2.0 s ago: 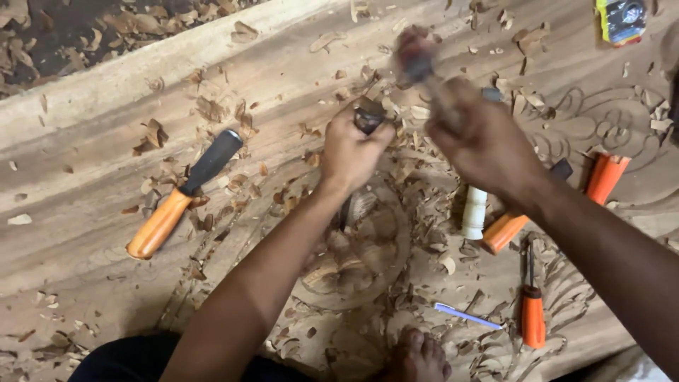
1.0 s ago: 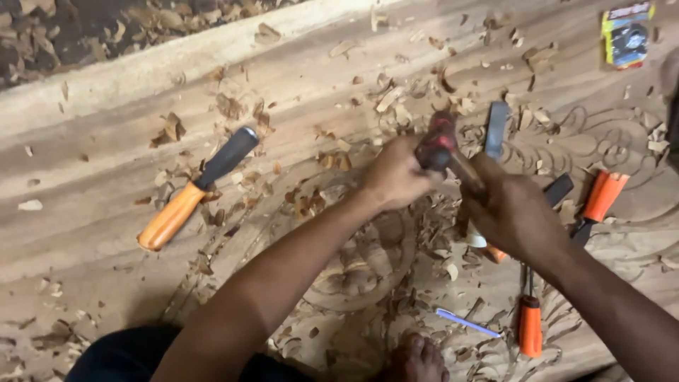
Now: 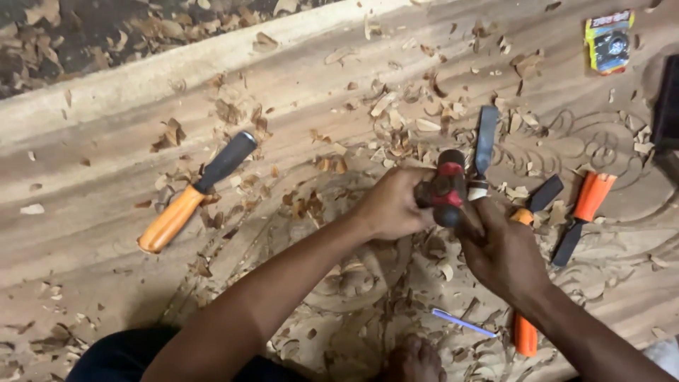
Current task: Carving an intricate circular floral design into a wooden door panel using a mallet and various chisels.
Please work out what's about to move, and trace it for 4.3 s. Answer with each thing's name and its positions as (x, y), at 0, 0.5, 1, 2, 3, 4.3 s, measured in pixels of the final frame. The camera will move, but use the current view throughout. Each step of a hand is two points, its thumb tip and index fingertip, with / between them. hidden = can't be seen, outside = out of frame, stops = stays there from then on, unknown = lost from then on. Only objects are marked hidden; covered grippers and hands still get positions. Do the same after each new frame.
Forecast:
red and black ball-peen hammer: (454, 199) (484, 171) (410, 189) (363, 195) (316, 248) (495, 284)
dark-handled long gouge: (422, 195) (406, 189) hidden hidden hidden (187, 268)
left hand: (440, 215)/(435, 207) (424, 202)/(420, 196) (412, 206)/(414, 180) (362, 201)/(348, 180) (323, 225)/(309, 212) (258, 280)/(273, 243)
right hand: (478, 224)/(486, 213) (471, 207)/(480, 192) (454, 210)/(454, 201) (414, 209)/(404, 189) (382, 219)/(354, 214) (497, 315)/(512, 294)

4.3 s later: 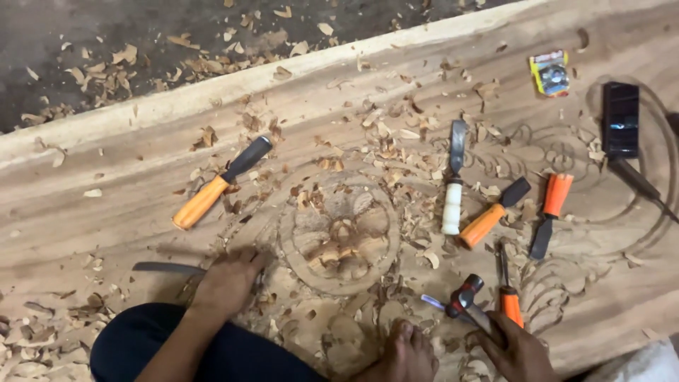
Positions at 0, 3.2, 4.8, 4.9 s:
red and black ball-peen hammer: (472, 306) hidden (460, 325) (458, 329)
dark-handled long gouge: (191, 271) hidden (196, 251) (196, 251)
chisel with long bright orange handle: hidden (641, 176) (273, 239) (269, 239)
left hand: (251, 289)/(267, 255) (220, 183)/(216, 169) (292, 236)/(277, 225) (296, 233)/(278, 221)
right hand: (477, 336)/(489, 315) (620, 197)/(669, 179) (468, 338)/(476, 326) (469, 341)/(477, 328)

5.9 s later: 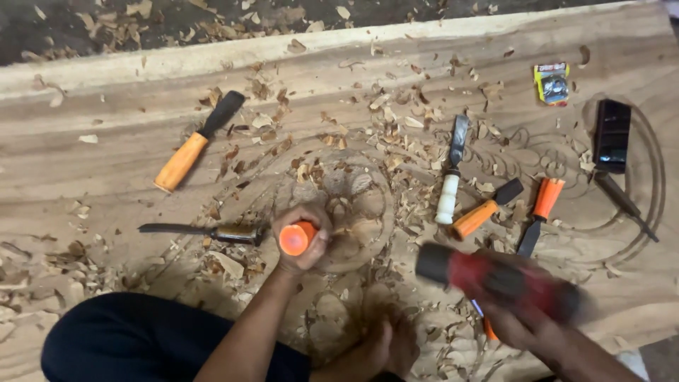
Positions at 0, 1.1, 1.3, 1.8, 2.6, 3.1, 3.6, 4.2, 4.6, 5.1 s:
red and black ball-peen hammer: (499, 289) (350, 323) (345, 288) (404, 244) (440, 316) (346, 236) (390, 245) (436, 255) (437, 251) (366, 218)
chisel with long bright orange handle: (298, 237) (312, 249) (314, 250) (284, 213) (315, 228) (325, 220) (366, 180) (306, 194) (313, 194) (329, 201)
left hand: (327, 234)/(318, 230) (338, 235)/(330, 233) (338, 232)/(331, 233) (310, 206)/(298, 198) (340, 220)/(330, 219) (336, 226)/(333, 212) (369, 197)/(361, 183) (332, 202)/(328, 198) (340, 205)/(335, 206) (354, 224)/(348, 208)
right hand: (489, 286)/(471, 289) (386, 301)/(382, 274) (373, 276)/(376, 254) (412, 266)/(413, 244) (397, 275)/(404, 267) (373, 260)/(377, 236) unknown

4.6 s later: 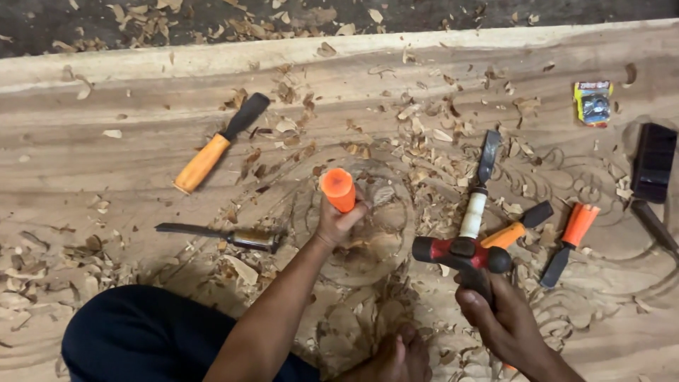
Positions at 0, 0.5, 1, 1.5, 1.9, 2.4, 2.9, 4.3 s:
red and black ball-peen hammer: (467, 263) (397, 225) (463, 241) (461, 249) (461, 246) (565, 218) (438, 215) (382, 138)
chisel with long bright orange handle: (339, 192) (355, 200) (387, 139) (327, 156) (310, 172) (357, 190) (319, 173) (347, 173)
left hand: (366, 206)/(361, 206) (379, 225)/(374, 208) (411, 166)/(408, 164) (352, 165)/(348, 166) (341, 174)/(334, 173) (380, 192)/(372, 187) (359, 180)/(359, 178) (369, 172)/(362, 181)
right hand: (470, 296)/(465, 290) (412, 258)/(426, 242) (461, 275)/(464, 251) (462, 280)/(459, 270) (461, 276)/(459, 269) (505, 246)/(482, 234) (445, 247)/(447, 215) (401, 167)/(412, 163)

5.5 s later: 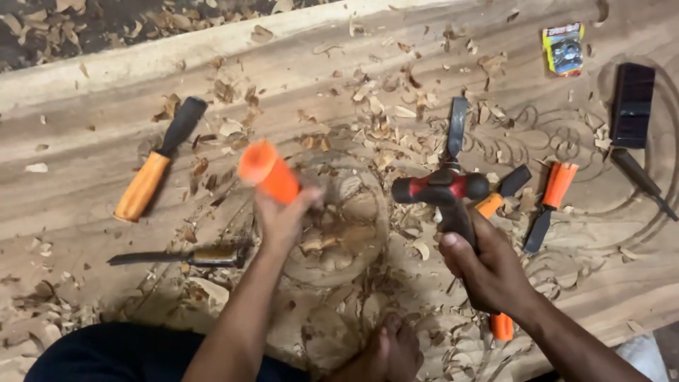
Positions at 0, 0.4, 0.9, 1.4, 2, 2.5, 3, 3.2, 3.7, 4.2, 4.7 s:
red and black ball-peen hammer: (446, 199) (464, 204) (551, 252) (456, 165) (523, 186) (581, 222) (491, 184) (598, 186) (515, 203) (490, 213) (552, 280)
chisel with long bright orange handle: (274, 177) (373, 160) (379, 165) (388, 177) (369, 154) (377, 178) (376, 177) (390, 186) (288, 98) (313, 162) (340, 173)
left hand: (318, 193)/(297, 184) (384, 186)/(377, 183) (388, 194)/(389, 187) (390, 204)/(385, 196) (377, 180)/(377, 173) (383, 195)/(384, 183) (384, 207)/(380, 201) (388, 219)/(388, 211) (318, 123)/(321, 109) (343, 172)/(333, 177) (362, 185)/(354, 182)
right hand: (445, 237)/(443, 234) (461, 239)/(451, 233) (585, 206)/(554, 205) (460, 200)/(457, 197) (500, 222)/(486, 217) (488, 217)/(478, 215) (474, 220)/(468, 217) (527, 224)/(512, 217) (494, 235)/(485, 231) (478, 245)/(469, 242) (478, 253)/(476, 240)

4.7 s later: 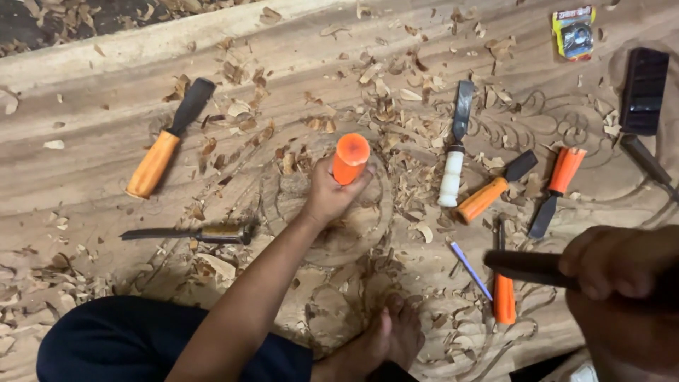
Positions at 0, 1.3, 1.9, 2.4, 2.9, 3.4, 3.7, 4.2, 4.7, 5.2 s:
red and black ball-peen hammer: (562, 270) (542, 215) (388, 236) (445, 252) (520, 375) (394, 303) (427, 297) (456, 323) (429, 328) (379, 333)
chisel with long bright orange handle: (350, 160) (286, 194) (299, 180) (305, 239) (307, 236) (311, 272) (303, 256) (306, 250) (326, 276) (326, 317)
left hand: (372, 172)/(364, 169) (326, 192)/(315, 199) (342, 193)/(333, 197) (341, 217)/(331, 222) (345, 221)/(337, 224) (351, 238)/(338, 246) (337, 219)/(325, 226) (346, 238)/(335, 242) (353, 244)/(339, 249) (344, 287)/(332, 288)
right hand: (487, 241)/(485, 228) (516, 253)/(494, 247) (407, 271)/(414, 252) (445, 275)/(446, 262) (466, 335)/(486, 323) (416, 305)/(424, 275) (436, 305)/(441, 275) (446, 302)/(451, 283) (405, 327)/(396, 310) (409, 323)/(399, 296)

